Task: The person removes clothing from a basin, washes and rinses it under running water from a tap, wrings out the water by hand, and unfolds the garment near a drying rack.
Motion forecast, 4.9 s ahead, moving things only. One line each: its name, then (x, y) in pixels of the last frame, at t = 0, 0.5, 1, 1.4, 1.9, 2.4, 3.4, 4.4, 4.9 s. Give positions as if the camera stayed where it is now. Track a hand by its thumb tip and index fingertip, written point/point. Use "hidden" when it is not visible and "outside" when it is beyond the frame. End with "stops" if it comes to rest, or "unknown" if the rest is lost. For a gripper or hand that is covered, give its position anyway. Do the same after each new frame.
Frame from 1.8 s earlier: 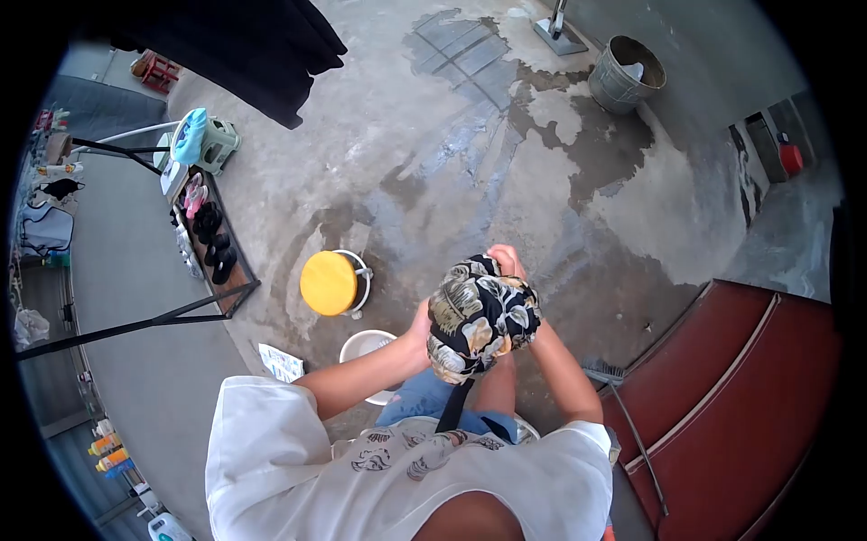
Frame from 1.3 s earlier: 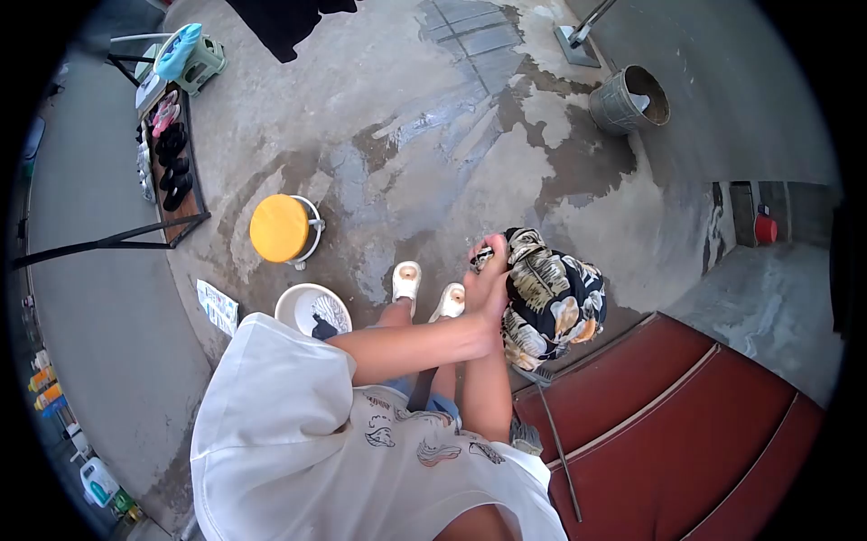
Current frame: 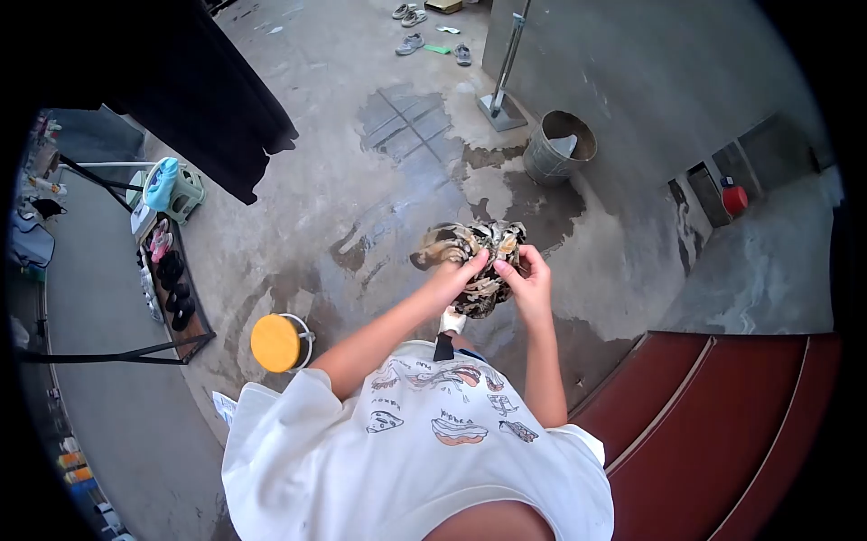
black floral garment: (481, 260) (507, 130) (511, 50) outside outside outside outside outside outside
left hand: (484, 250)/(494, 258) (414, 142)/(417, 144) (358, 154)/(361, 160) (383, 120)/(381, 130) (346, 34)/(351, 49) outside outside outside outside
right hand: (496, 262)/(503, 252) (612, 103)/(602, 101) outside outside outside outside outside outside outside

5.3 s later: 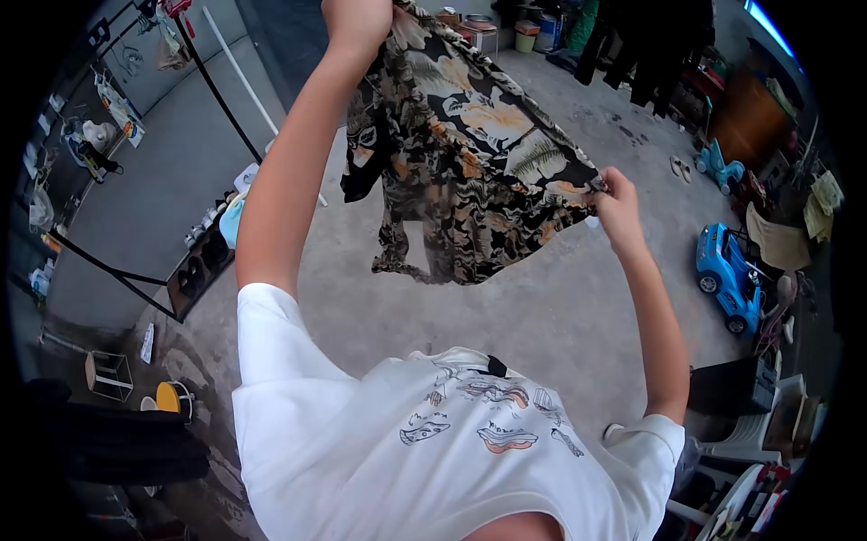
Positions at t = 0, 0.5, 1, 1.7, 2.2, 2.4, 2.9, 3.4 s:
black floral garment: (467, 162) (415, 172) (510, 192) (537, 181) (519, 306) (496, 335) (572, 348) (587, 264)
left hand: outside (327, 79)/(331, 71) (439, 188)/(436, 195) (432, 34)/(427, 55) (380, 333)/(412, 260) (361, 317)/(389, 289) (429, 315)/(421, 293) (523, 148)/(531, 154)
right hand: (592, 198)/(590, 186) (548, 155)/(536, 155) (575, 66)/(581, 58) (672, 170)/(665, 164) (648, 302)/(657, 236) (622, 348)/(617, 306) (691, 344)/(711, 342) (706, 222)/(687, 228)

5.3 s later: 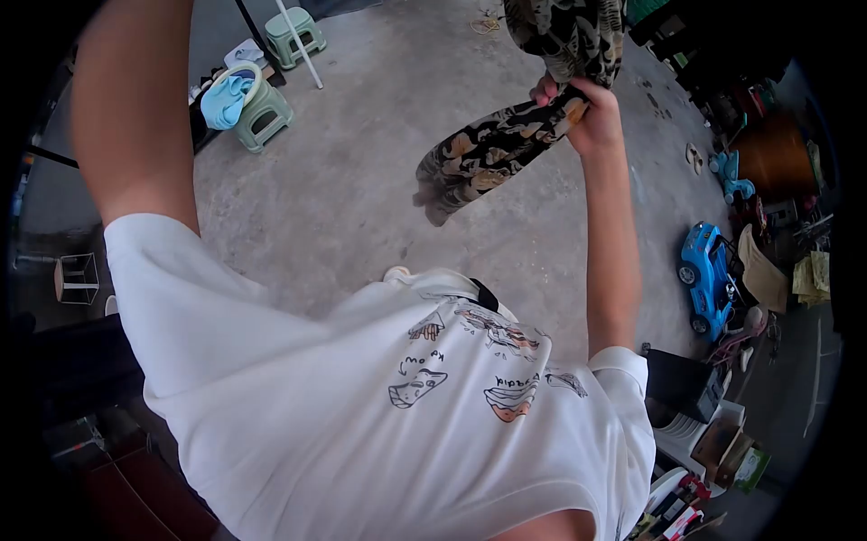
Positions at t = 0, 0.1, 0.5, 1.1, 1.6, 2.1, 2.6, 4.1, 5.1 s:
black floral garment: hidden hidden (494, 101) (472, 72) (436, 100) (540, 148) (591, 146) (580, 285) (535, 286)

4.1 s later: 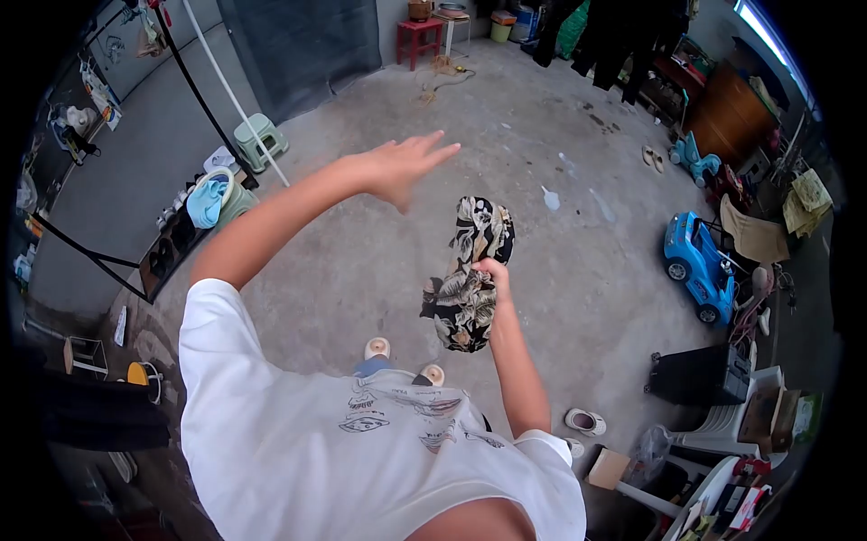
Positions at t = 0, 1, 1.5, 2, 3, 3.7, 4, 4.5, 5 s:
black floral garment: (470, 277) (461, 305) (524, 330) (562, 330) (407, 264) (313, 214) (320, 203) (363, 194) (377, 190)
left hand: (412, 202)/(459, 176) (439, 273)/(452, 264) (560, 297)/(570, 304) (551, 285)/(564, 295) (381, 240)/(398, 221) (283, 213)/(321, 184) (321, 192)/(333, 189) (378, 196)/(381, 200) (394, 175)/(380, 161)
right hand: (475, 268)/(460, 256) (456, 280)/(465, 267) (535, 303)/(490, 267) (580, 386)/(525, 336) (407, 248)/(413, 236) (342, 230)/(321, 232) (345, 208)/(328, 221) (365, 207)/(366, 219) (383, 225)/(387, 217)

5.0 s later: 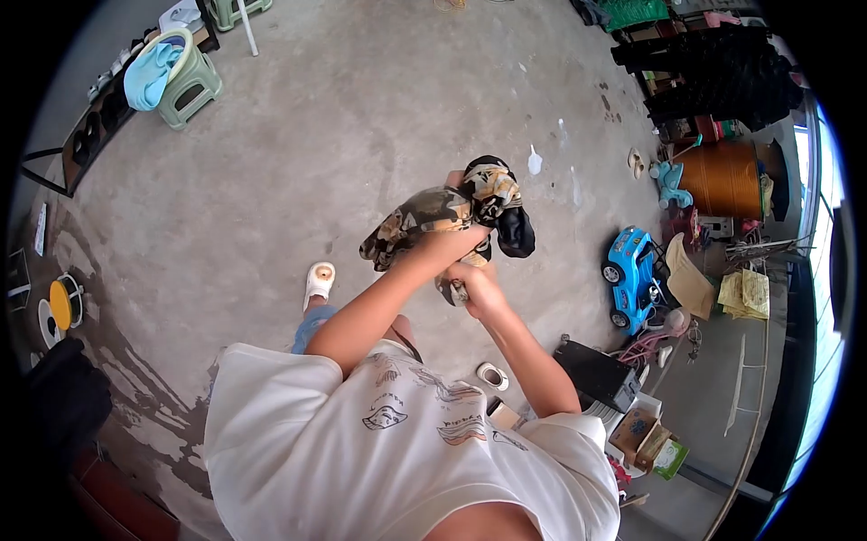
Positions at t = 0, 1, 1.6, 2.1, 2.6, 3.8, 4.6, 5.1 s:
black floral garment: (454, 216) (599, 258) (590, 153) (633, 139) (663, 153) (535, 293) (671, 241) (663, 260)
left hand: (493, 219)/(480, 184) (607, 229)/(614, 241) (601, 136)/(606, 143) (636, 117)/(643, 118) (670, 137)/(672, 131) (543, 290)/(526, 288) (673, 252)/(679, 246) (672, 263)/(665, 249)
right hand: (448, 269)/(448, 247) (581, 303)/(587, 281) (567, 201)/(579, 179) (659, 177)/(614, 130) (612, 193)/(585, 168) (548, 314)/(540, 299) (668, 251)/(663, 242) (664, 251)/(661, 250)

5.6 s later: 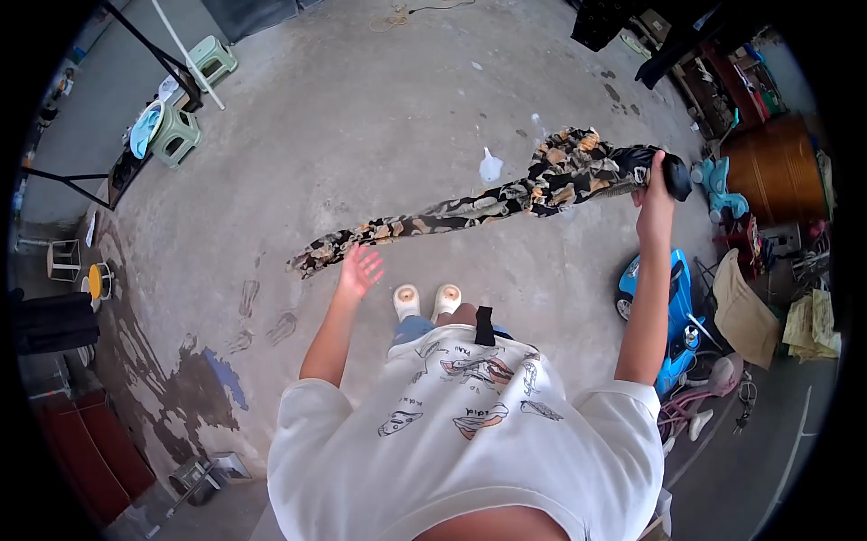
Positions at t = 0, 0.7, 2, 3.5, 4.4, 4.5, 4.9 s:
black floral garment: (542, 187) (765, 249) (746, 142) (745, 102) (721, 133) (716, 134) (695, 137)
left hand: (355, 241)/(367, 244) (715, 232)/(721, 197) (757, 113)/(759, 125) (732, 95)/(729, 89) (691, 147)/(690, 149) (685, 157)/(688, 162) (684, 180)/(688, 181)
right hand: (657, 149)/(643, 169) (809, 243)/(802, 234) (756, 176)/(750, 171) (755, 89)/(754, 95) (751, 121)/(747, 113) (744, 123)/(741, 110) (697, 99)/(695, 90)

